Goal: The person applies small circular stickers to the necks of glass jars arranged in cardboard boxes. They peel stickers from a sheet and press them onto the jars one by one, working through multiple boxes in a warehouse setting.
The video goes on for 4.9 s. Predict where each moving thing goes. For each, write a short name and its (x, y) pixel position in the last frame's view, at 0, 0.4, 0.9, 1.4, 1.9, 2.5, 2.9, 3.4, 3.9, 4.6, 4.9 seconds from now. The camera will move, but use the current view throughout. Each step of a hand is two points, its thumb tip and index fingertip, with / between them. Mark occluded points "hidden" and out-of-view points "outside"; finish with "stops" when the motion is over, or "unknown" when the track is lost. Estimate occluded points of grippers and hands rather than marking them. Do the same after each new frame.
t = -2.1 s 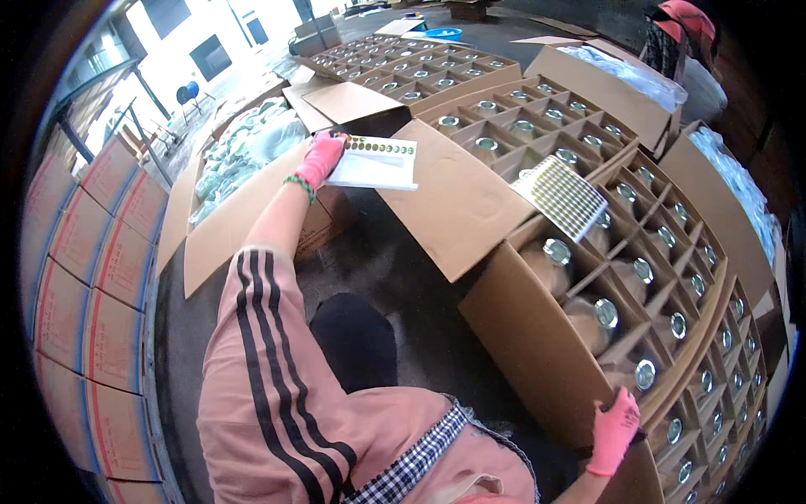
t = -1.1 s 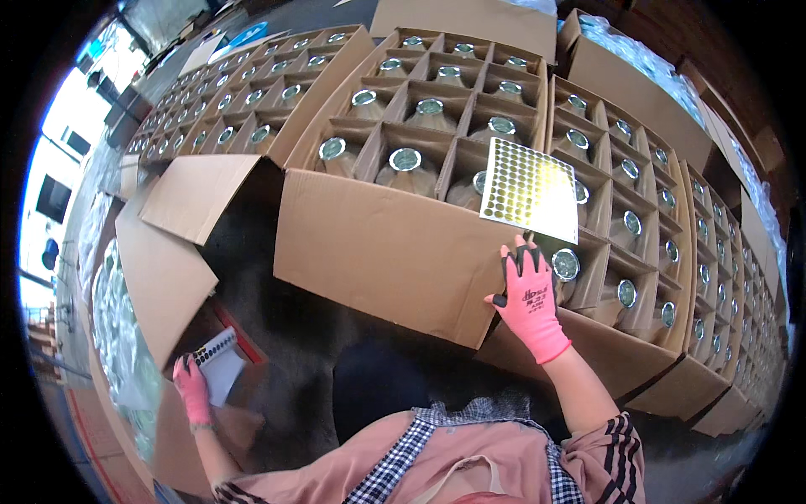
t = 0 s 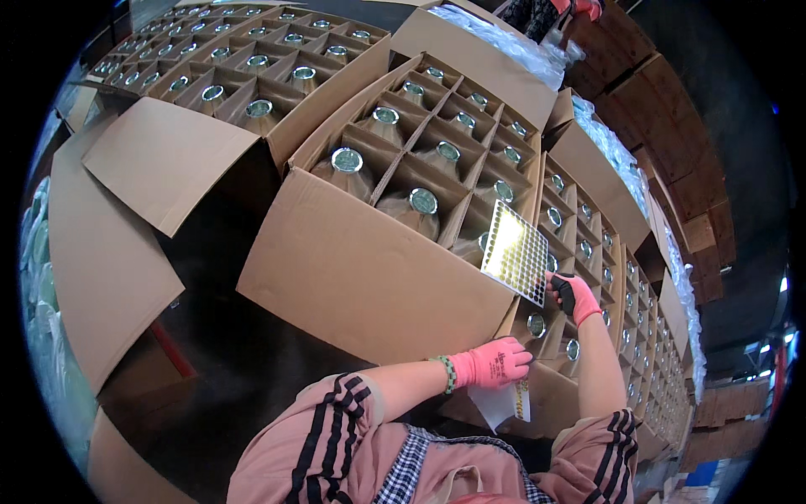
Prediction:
mostly used white sticker sheet: (504, 401) (507, 405) (498, 402) (502, 400) (494, 406) (571, 382) (574, 377) (562, 386) stops
full sheet of gold stickers: (516, 252) (522, 248) (442, 113) (428, 148) stops
left hand: (512, 380)/(517, 372) (514, 385)/(521, 377) (508, 382)/(510, 374) (502, 382)/(509, 373) (498, 383)/(500, 374) (565, 350)/(552, 347) (560, 357)/(561, 353) (559, 376)/(565, 365) stops
right hand: (550, 276)/(547, 279) (563, 263)/(563, 264) (484, 120)/(485, 124) (544, 269)/(551, 260) (553, 364)/(549, 359) (588, 379)/(582, 360) (590, 375)/(600, 360) (571, 383)/(580, 378) stops

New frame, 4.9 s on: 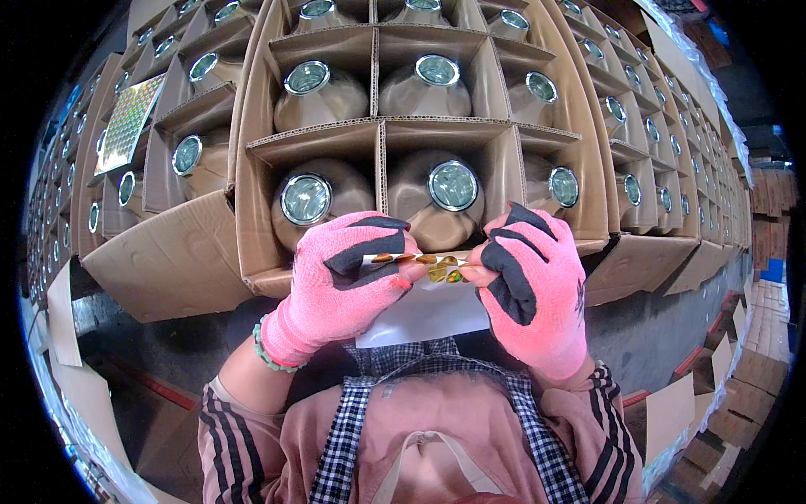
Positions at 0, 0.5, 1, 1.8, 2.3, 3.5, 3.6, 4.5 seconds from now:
mostly used white sticker sheet: (424, 302) (422, 304) (442, 336) (447, 324) (435, 323) (436, 323) (436, 324) (479, 342)
round gold sticker: hidden (464, 264) (494, 242) (540, 208) (540, 208) hidden hidden hidden
round gold sticker: hidden hidden hidden hidden (467, 272) (428, 222) (428, 222) hidden
left hand: (407, 277)/(407, 250) (412, 267)/(407, 246) (435, 317)/(441, 301) (441, 295)/(434, 271) (440, 285)/(430, 264) (437, 291)/(437, 261) (437, 289)/(437, 259) (480, 326)/(488, 289)
right hand: (478, 271)/(484, 256) (481, 272)/(481, 260) (562, 219)/(566, 213) (531, 286)/(543, 260) (482, 290)/(480, 277) (478, 290)/(476, 260) (478, 287)/(475, 260) (370, 238)/(367, 225)

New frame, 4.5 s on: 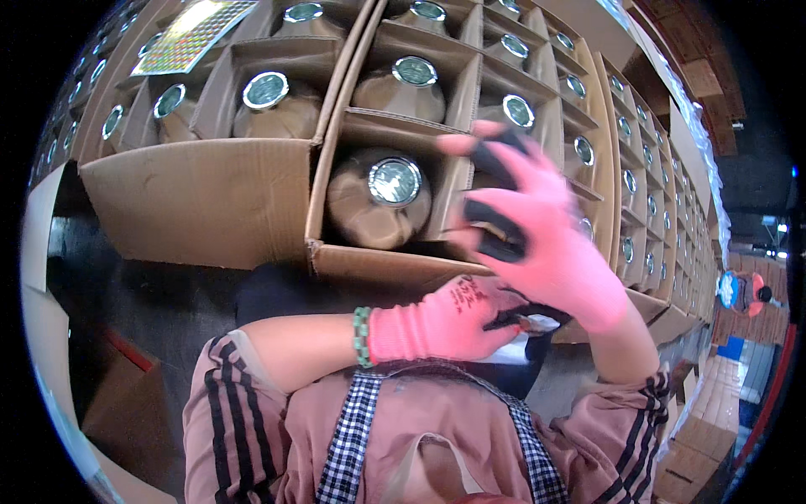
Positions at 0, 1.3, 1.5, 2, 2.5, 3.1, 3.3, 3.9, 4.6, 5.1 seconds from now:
mostly used white sticker sheet: (514, 343) (513, 308) (507, 313) (509, 304) (535, 292) (531, 297) (529, 290) (515, 303) stops
round gold sticker: hidden hidden hidden (511, 247) (542, 201) (560, 173) (564, 165) stops
left hand: (519, 329)/(527, 300) (503, 271)/(508, 254) (502, 272)/(508, 258) (498, 250)/(507, 249) (504, 244)/(504, 237) (501, 244)/(505, 235) (497, 239)/(501, 232) (498, 249)/(498, 245) (512, 261)/(505, 257) (508, 259)/(503, 255)
right hand: (474, 233)/(481, 222) (538, 274)/(544, 252) (529, 272)/(533, 256) (528, 263)/(532, 247) (575, 169)/(577, 161) (577, 159)/(578, 135) (597, 151)/(607, 136) (525, 242)/(530, 224) (522, 137)/(522, 126) (498, 130)/(492, 109)

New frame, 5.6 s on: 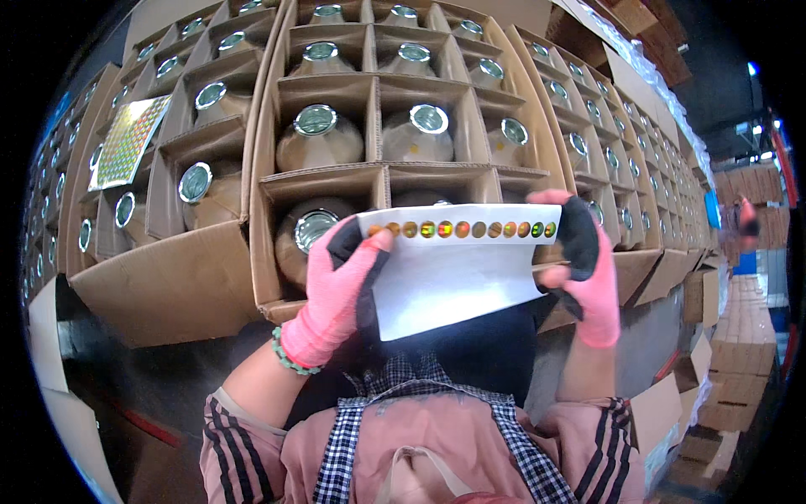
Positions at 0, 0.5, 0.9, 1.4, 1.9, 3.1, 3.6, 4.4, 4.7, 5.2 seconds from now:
mostly used white sticker sheet: (456, 267) (426, 272) (426, 282) (431, 297) (423, 299) (412, 326) (379, 362) (376, 362) (378, 356) (373, 351)
left hand: (391, 237)/(395, 229) (373, 236)/(364, 210) (381, 247)/(378, 240) (394, 262)/(396, 244) (377, 245)/(373, 239) (342, 272)/(341, 268) (302, 311)/(297, 304) (308, 312)/(307, 307) (311, 305)/(311, 306) (329, 299)/(324, 294)
right hand: (538, 259)/(552, 198) (499, 244)/(504, 221) (492, 255)/(495, 233) (482, 260)/(486, 242) (481, 265)/(483, 246) (472, 279)/(477, 257) (452, 318)/(452, 295) (467, 321)/(469, 302) (465, 313)/(465, 296) (475, 233)/(475, 213)

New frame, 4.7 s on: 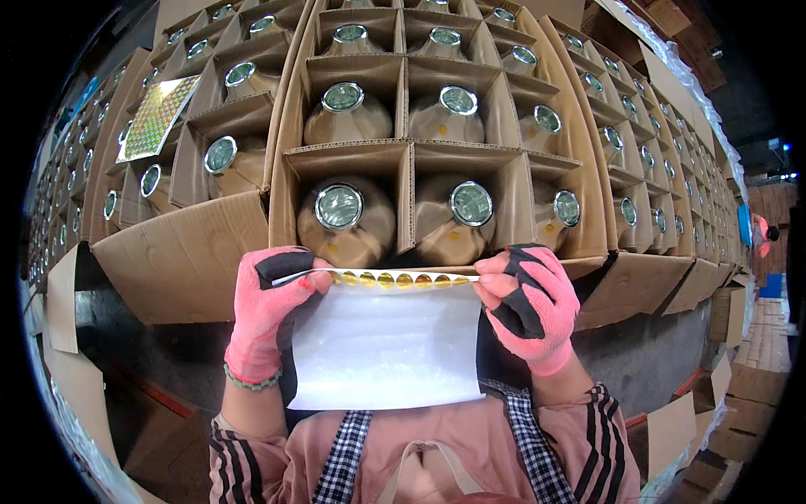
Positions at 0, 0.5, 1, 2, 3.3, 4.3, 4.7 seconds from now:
mostly used white sticker sheet: (387, 336) (383, 331) (369, 338) (381, 328) (381, 323) (462, 316) (466, 303)
round gold sticker: (476, 278) hidden hidden (340, 129) stops
left hand: (322, 277)/(324, 279) (342, 273)/(338, 269) (350, 279)/(350, 273) (348, 267)/(348, 263) (328, 259)/(331, 254) (356, 297)/(347, 279) (361, 315)/(351, 288)
right hand: (484, 299)/(484, 278) (498, 211)/(498, 188) (349, 132)/(347, 122) (345, 88)/(343, 61) (482, 289)/(468, 270) (525, 252)/(529, 229) (527, 273)/(533, 250)

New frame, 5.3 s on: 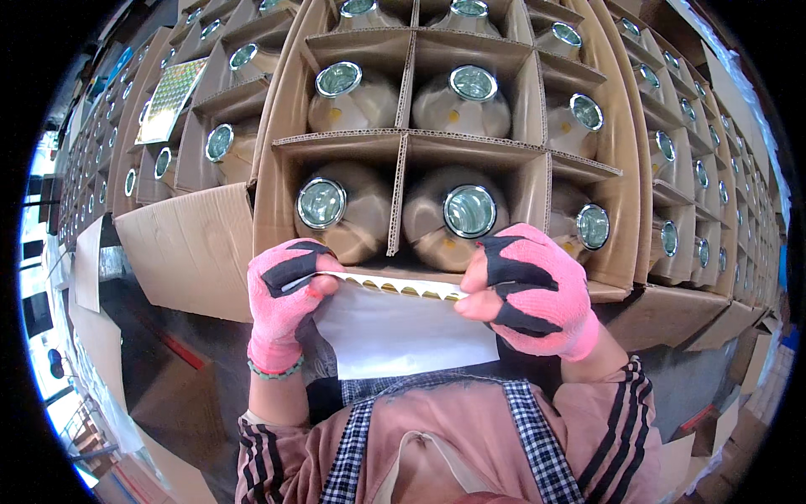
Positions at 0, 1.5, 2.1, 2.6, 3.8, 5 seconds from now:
right hand: (477, 308)/(465, 303) (479, 316)/(471, 290) (482, 317)/(470, 292) (473, 326)/(491, 316) (466, 339)/(463, 327) (476, 324)/(462, 308)

